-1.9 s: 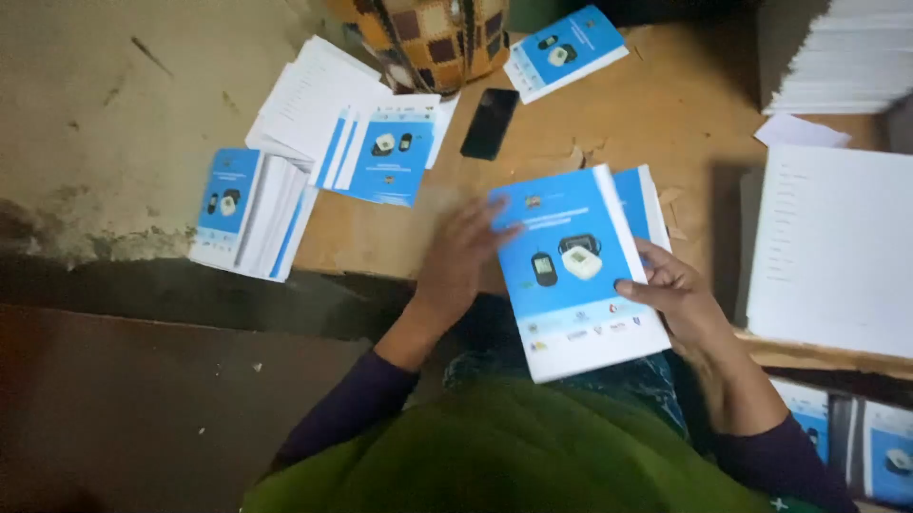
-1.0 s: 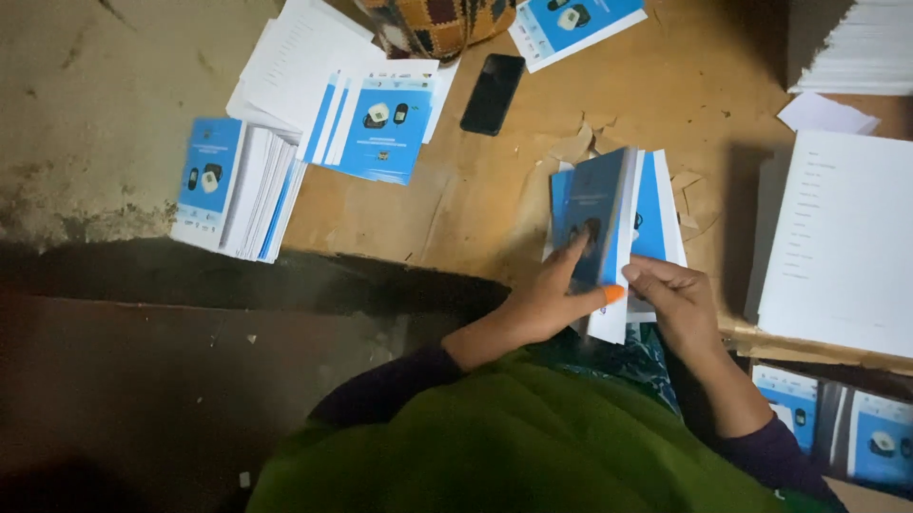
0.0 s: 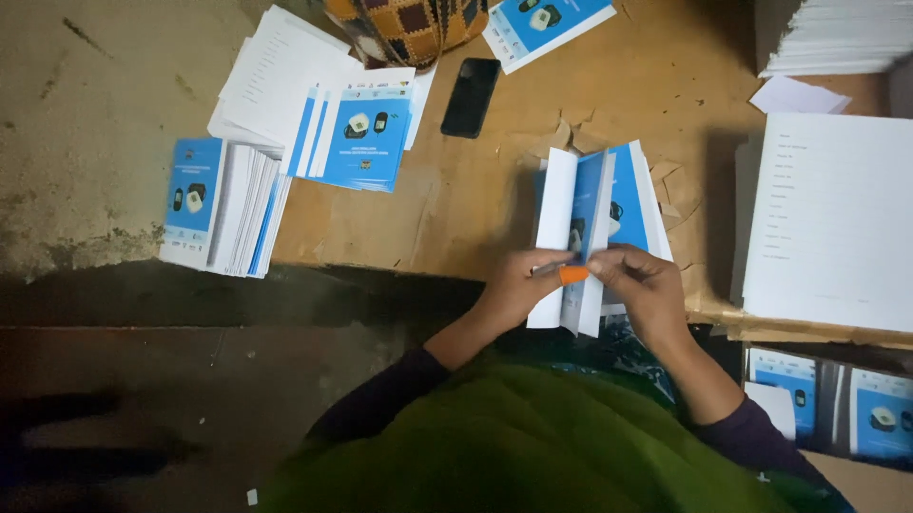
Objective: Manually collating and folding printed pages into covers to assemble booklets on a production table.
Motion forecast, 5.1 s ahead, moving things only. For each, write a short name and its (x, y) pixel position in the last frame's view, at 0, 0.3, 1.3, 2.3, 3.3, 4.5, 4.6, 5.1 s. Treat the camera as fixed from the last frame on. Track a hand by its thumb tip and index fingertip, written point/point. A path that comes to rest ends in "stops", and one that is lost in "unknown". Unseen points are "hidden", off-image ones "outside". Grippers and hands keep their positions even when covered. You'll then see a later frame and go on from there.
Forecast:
blue booklet cover: (556, 228) (522, 218) (491, 187) (392, 153) (527, 226) (524, 220) (489, 200) (575, 215)
blue booklet cover: (585, 235) (594, 228) (555, 227) (574, 229) hidden hidden hidden hidden
blue booklet cover: hidden hidden hidden (447, 193) (582, 240) (621, 237) (615, 233) hidden
folded printed pages: hidden hidden hidden (842, 223) (863, 219) hidden hidden hidden
left hand: (577, 269)/(573, 252) (527, 246)/(532, 224) (513, 208)/(494, 242) (392, 187)/(399, 141) (514, 251)/(523, 211) (513, 243)/(495, 218) (448, 222)/(443, 209) (500, 239)/(500, 209)
right hand: (592, 260)/(594, 255) (639, 246)/(640, 252) (792, 256)/(793, 244) (590, 289)/(592, 248) (801, 236)/(809, 243) (656, 271)/(692, 232) (656, 270)/(688, 237) (758, 265)/(807, 237)

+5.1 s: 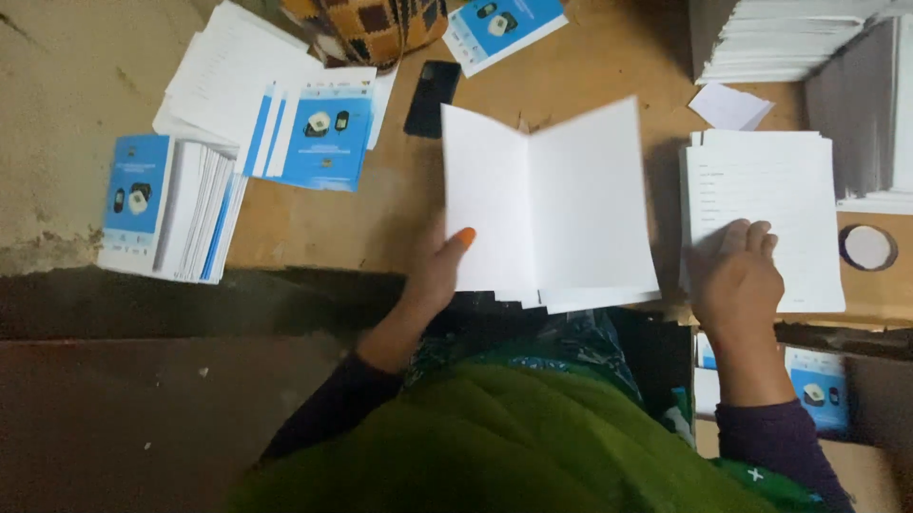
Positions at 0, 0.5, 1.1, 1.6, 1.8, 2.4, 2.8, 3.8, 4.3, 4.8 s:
blue booklet cover: (539, 207) (528, 220) (577, 229) (591, 214) (591, 214) (591, 214) (591, 214) (591, 214) (591, 214) hidden
blue booklet cover: hidden hidden (312, 139) (318, 131) (323, 129) (549, 254) (551, 263) (539, 245) (538, 238) (485, 214)
blue booklet cover: hidden hidden hidden hidden hidden hidden hidden (568, 240) (566, 243) (554, 227)
folded printed pages: (763, 221) (636, 220) hidden hidden hidden hidden hidden hidden hidden hidden
left hand: (468, 231)/(467, 202) (495, 232)/(505, 206) (551, 292)/(563, 277) (356, 154)/(332, 137) (327, 159)/(330, 140) (446, 216)/(483, 193) (565, 295)/(565, 242) (538, 272)/(549, 198) (564, 251)/(556, 235) (495, 226)/(493, 231)
right hand: (704, 250)/(744, 224) (596, 254)/(597, 216) (633, 248)/(639, 220) (626, 269)/(635, 244) (622, 276)/(628, 225) (604, 267)/(610, 222) (596, 273)/(589, 249) (598, 259)/(588, 260) (580, 264)/(571, 258) (647, 248)/(638, 236)

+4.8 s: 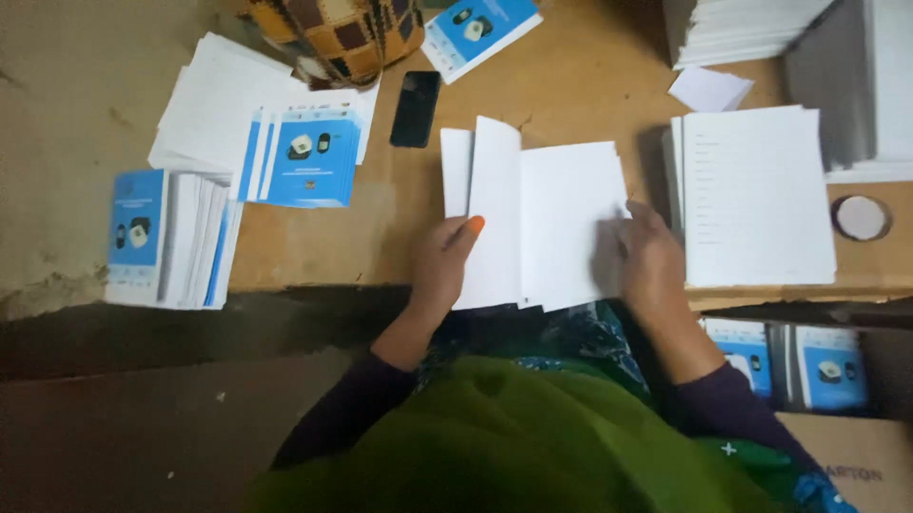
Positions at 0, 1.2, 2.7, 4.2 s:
blue booklet cover: (464, 214) (527, 221) (519, 231) (554, 222)
blue booklet cover: (535, 221) (574, 218) hidden hidden
blue booklet cover: hidden hidden (300, 168) (308, 148)
folded printed pages: hidden (741, 201) (593, 224) hidden
left hand: (477, 225)/(478, 230) (538, 229)/(545, 217) (497, 248)/(479, 206) (354, 168)/(311, 142)
right hand: (626, 233)/(617, 222) (566, 242)/(558, 202) (551, 253)/(552, 235) (573, 257)/(570, 238)

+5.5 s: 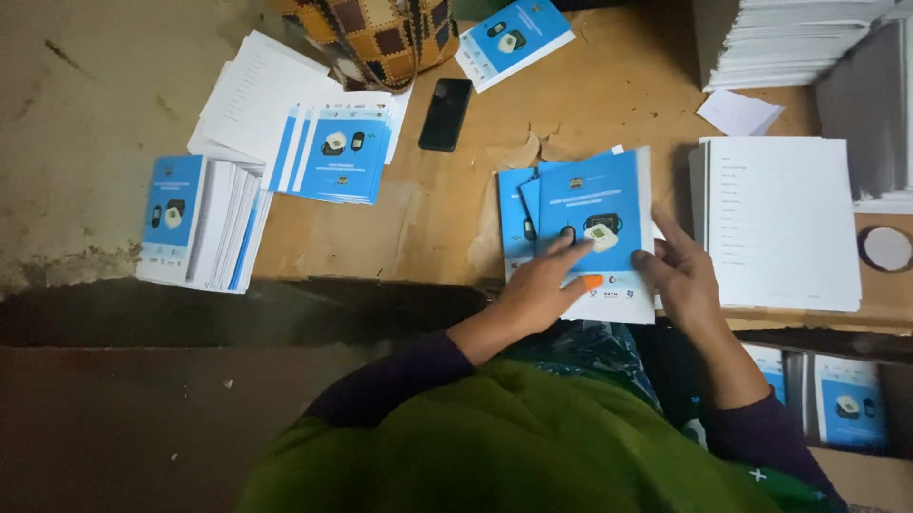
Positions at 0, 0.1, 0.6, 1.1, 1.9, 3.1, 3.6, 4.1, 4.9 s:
blue booklet cover: (592, 235) (588, 240) (584, 240) (561, 229) (515, 210) (405, 166) (516, 221) (541, 214) (459, 180)
blue booklet cover: hidden hidden hidden (594, 242) (571, 236) (575, 235) hidden hidden hidden
blue booklet cover: hidden hidden hidden hidden hidden (497, 151) (580, 234) (563, 222) (595, 234)
folded printed pages: hidden hidden hidden hidden hidden (774, 222) (780, 225) (621, 234) hidden
left hand: (585, 281)/(594, 241) (599, 287)/(603, 238) (617, 289)/(596, 234) (569, 264)/(565, 184) (525, 230)/(527, 252) (419, 193)/(407, 147) (512, 236)/(518, 199) (556, 253)/(563, 212) (411, 203)/(421, 185)
right hand: (630, 256)/(643, 207) (634, 249)/(635, 216) (624, 250)/(622, 246) (619, 250)/(617, 255) (709, 271)/(715, 253) (678, 243)/(720, 205) (718, 249)/(731, 214) (578, 248)/(576, 240) (631, 253)/(661, 226)

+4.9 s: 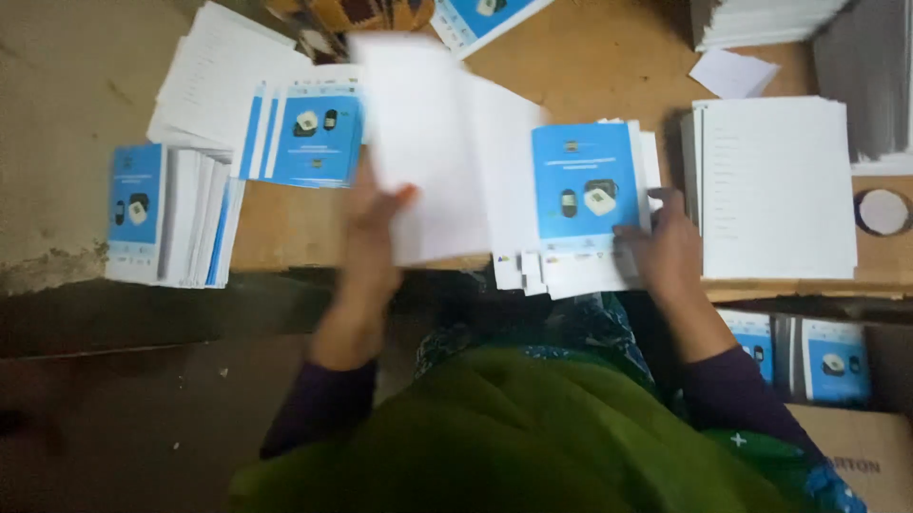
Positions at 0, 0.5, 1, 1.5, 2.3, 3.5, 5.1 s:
stack of blue booklets: (588, 211) (588, 211) (588, 211) (588, 211) (552, 206) (534, 140) (480, 120)
blue booklet cover: (435, 157) (537, 198) (531, 202) (579, 176) (546, 204) hidden hidden
folded printed pages: (778, 188) (765, 193) (630, 204) (640, 180) hidden hidden hidden
left hand: (386, 184)/(396, 163) (477, 222)/(478, 180) (508, 229)/(505, 192) (587, 274)/(610, 248) (562, 213)/(532, 192) (439, 169)/(449, 160) (431, 160)/(391, 91)
right hand: (623, 226)/(654, 196) (701, 241)/(740, 202) (605, 245)/(615, 218) (610, 222)/(622, 184) (574, 227)/(607, 207) (570, 190)/(587, 125) (493, 140)/(532, 45)

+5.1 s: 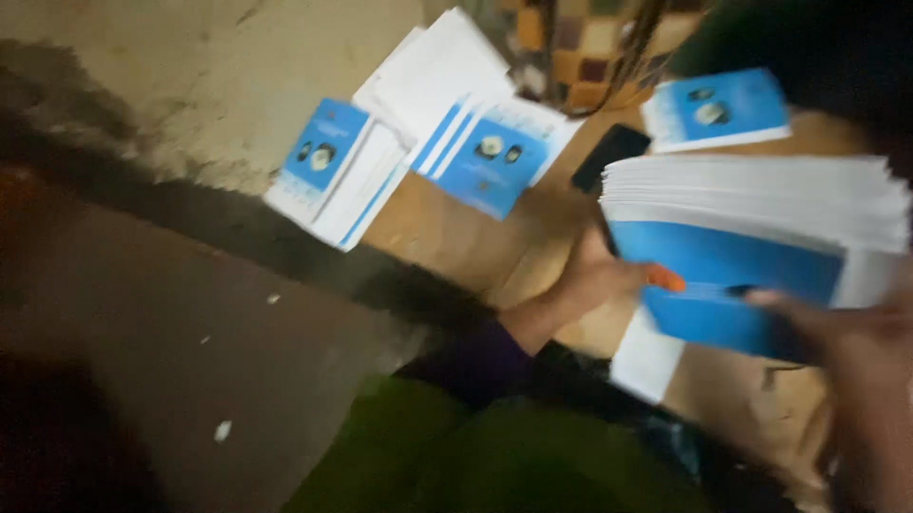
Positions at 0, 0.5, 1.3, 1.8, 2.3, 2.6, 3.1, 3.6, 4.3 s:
stack of blue booklets: (742, 264) (632, 298) (672, 277) (680, 277) (732, 263) (743, 248) (690, 268) (739, 236) (703, 254)
left hand: (677, 280)/(654, 190) (607, 311)/(583, 307) (631, 299)/(590, 209) (636, 293)/(605, 240) (632, 247)/(702, 239) (706, 318)/(685, 223) (637, 311)/(607, 215) (665, 266)/(633, 205) (633, 239)/(687, 214)

